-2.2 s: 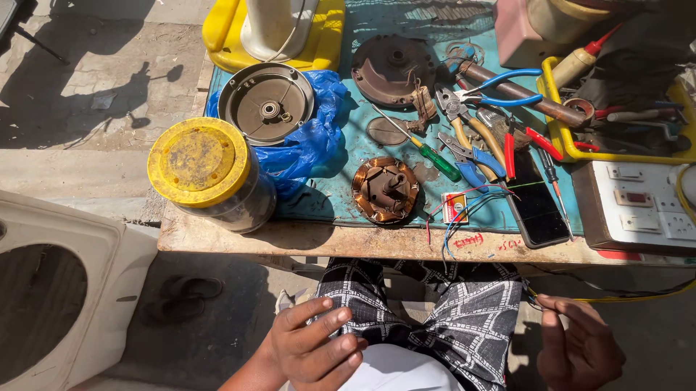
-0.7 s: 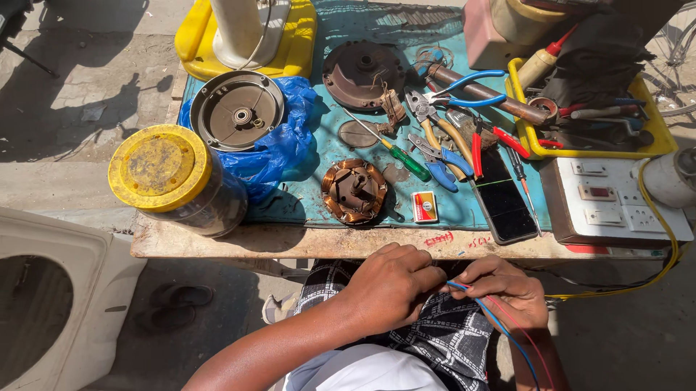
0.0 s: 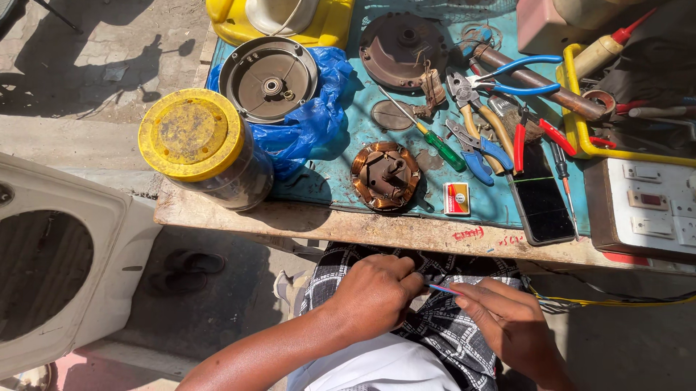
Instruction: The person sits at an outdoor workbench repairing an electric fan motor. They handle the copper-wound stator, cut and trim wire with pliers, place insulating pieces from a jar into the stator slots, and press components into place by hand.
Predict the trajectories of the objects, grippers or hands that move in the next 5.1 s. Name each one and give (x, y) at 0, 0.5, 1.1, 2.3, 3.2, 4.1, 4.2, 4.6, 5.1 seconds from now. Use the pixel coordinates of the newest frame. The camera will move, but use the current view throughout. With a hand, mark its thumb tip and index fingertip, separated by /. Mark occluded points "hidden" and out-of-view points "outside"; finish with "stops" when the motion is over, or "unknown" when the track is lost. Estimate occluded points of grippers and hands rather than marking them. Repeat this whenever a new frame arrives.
bundle of red, blue and black wires: (444, 289) (446, 315) (468, 265) (515, 279) (434, 262) (491, 162) (492, 160) (496, 137) (491, 119)
copper-wound stator with shaft: (385, 176) (385, 176) (385, 176) (385, 176) (385, 176) (385, 182) (390, 181) (402, 174) (402, 176)
left hand: (408, 302)/(414, 289) (395, 317)/(397, 304) (384, 277)/(373, 248) (372, 267)/(340, 230) (400, 280)/(411, 254) (406, 223)/(360, 170) (414, 228)/(363, 158) (421, 202)/(376, 136) (420, 205)/(378, 142)
right hand: (466, 303)/(458, 286) (501, 321)/(512, 275) (487, 270)/(490, 258) (525, 264)/(532, 257) (449, 283)/(444, 260) (507, 189)/(505, 169) (503, 187)/(505, 170) (497, 158)/(508, 155) (490, 128)/(505, 125)

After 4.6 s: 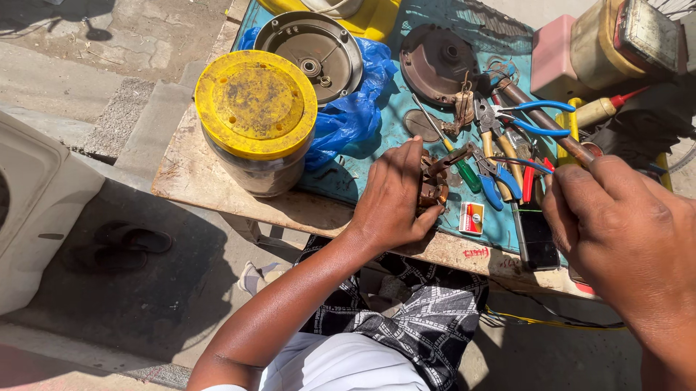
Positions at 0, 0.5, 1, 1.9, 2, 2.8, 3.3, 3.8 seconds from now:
bundle of red, blue and black wires: (529, 164) (521, 143) (500, 147) (475, 149) (475, 147) (470, 150) (465, 152) (482, 144)
right hand: (550, 187)/(562, 186) (541, 156)/(555, 156) (518, 166)/(537, 169) (486, 160)/(502, 153) (491, 156)/(502, 152) (480, 154)/(488, 144) (470, 153)/(481, 145) (483, 154)/(481, 139)

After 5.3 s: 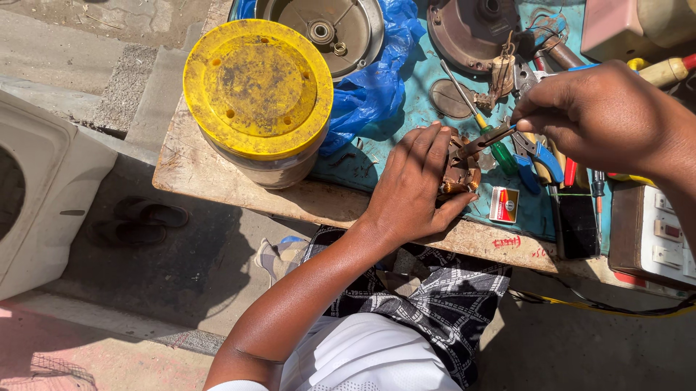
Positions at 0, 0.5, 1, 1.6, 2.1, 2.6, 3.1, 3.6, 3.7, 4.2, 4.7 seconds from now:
bundle of red, blue and black wires: (507, 129) (498, 134) (478, 152) hidden hidden hidden hidden (494, 158) (476, 156) (465, 163) (468, 149)
copper-wound stator with shaft: (457, 166) (452, 161) (446, 161) stops
left hand: (469, 198)/(444, 128) (446, 174)/(443, 153) (436, 169)/(428, 155) (425, 170)/(420, 157) (427, 172)/(425, 152) (434, 175)/(425, 160) (433, 174)/(427, 158) (428, 175)/(425, 156) (429, 176)/(426, 159) (420, 190)/(421, 170) (405, 205)/(410, 179)
right hand: (527, 133)/(523, 118) (514, 141)/(507, 124) (512, 156)/(495, 143) (498, 180)/(486, 168) (498, 171)/(482, 158) (493, 171)/(482, 154) (499, 165)/(488, 154) (499, 172)/(492, 158) (500, 171)/(492, 159) (502, 175)/(498, 163) (511, 171)/(504, 165)

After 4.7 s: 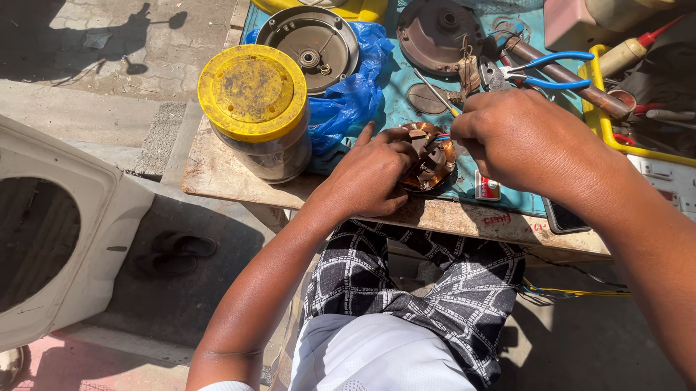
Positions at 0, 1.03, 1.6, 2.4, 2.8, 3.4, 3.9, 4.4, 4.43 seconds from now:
bundle of red, blue and black wires: (440, 138) (417, 158) (419, 160) (439, 136) (443, 143) (470, 103) (467, 104) (453, 98) (452, 98)
left hand: (397, 198)/(399, 174) (385, 214)/(389, 185) (385, 200)/(390, 172) (429, 158)/(430, 131) (444, 144)/(442, 130) (425, 172)/(432, 150) (428, 138)/(424, 131) stops
right hand: (474, 147)/(469, 143) (453, 146)/(437, 139) (487, 159)/(483, 133) (410, 180)/(412, 171) (419, 191)/(419, 178) (440, 163)/(445, 154) (440, 145)/(443, 137) (441, 137)/(443, 135) (442, 137)/(443, 135)

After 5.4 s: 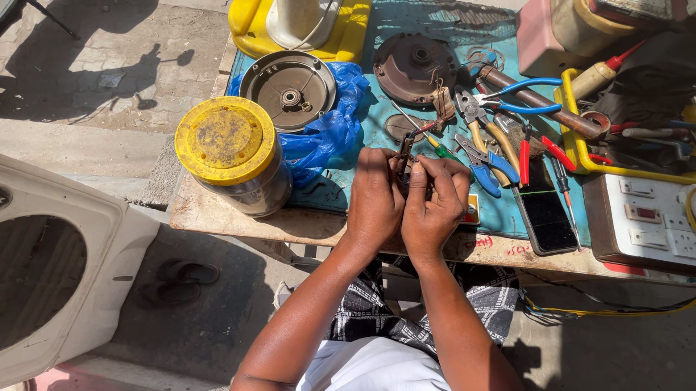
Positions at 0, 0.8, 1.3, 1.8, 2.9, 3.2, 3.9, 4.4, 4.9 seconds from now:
bundle of red, blue and black wires: (419, 131) (403, 179) (409, 183) (410, 173) (412, 180) (418, 179) (416, 181) (417, 179) (408, 179)
left hand: (400, 165)/(391, 157) (385, 171)/(377, 160) (388, 196)/(391, 169) (401, 187)/(406, 171) (390, 195)/(407, 175) (397, 201)/(410, 183) (396, 200)/(408, 184) (399, 198)/(410, 186) (402, 195)/(408, 183)
right hand: (416, 168)/(417, 160) (418, 168)/(419, 166) (430, 178)/(421, 167) (429, 176)/(418, 159) (421, 181)/(424, 171) (433, 176)/(434, 182) (430, 180)/(427, 180) (433, 180)/(428, 175) (498, 147)/(511, 145)

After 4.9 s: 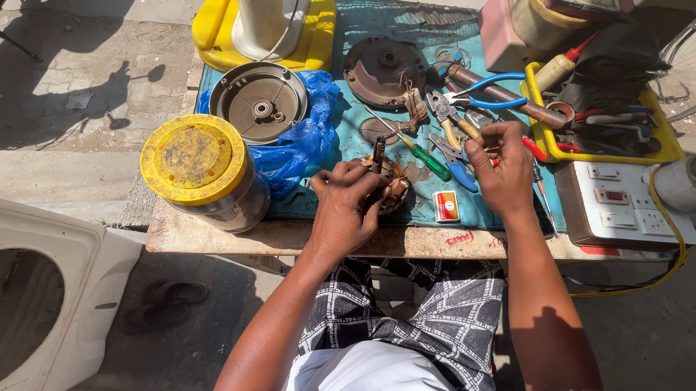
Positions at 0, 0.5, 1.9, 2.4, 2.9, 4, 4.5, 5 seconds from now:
bundle of red, blue and black wires: (383, 182) (372, 177) (343, 184) (343, 184) (343, 184) hidden hidden hidden
copper-wound stator with shaft: (383, 186) (371, 189) (280, 203) (280, 203) (280, 203) (280, 203) (280, 203) hidden
clear plastic jar: (220, 197) (220, 197) (204, 198) (213, 175) (207, 204) (252, 209) (260, 206) (262, 206)
round yellow jar lid: (193, 157) (193, 157) (196, 169) (215, 123) (233, 156) (418, 108) stops
left hand: (380, 198)/(385, 185) (390, 184)/(383, 163) (260, 189)/(177, 153) (207, 223)/(166, 170) (161, 210)/(203, 165) (167, 192)/(228, 159) (176, 190)/(236, 159) (181, 189)/(238, 159)
right hand: (469, 144)/(482, 141) (482, 148)/(524, 107) (239, 213)/(162, 156) (243, 169)/(180, 87) (219, 221)/(180, 120) (357, 202)/(337, 182) (315, 202)/(297, 185) (308, 198)/(275, 181)

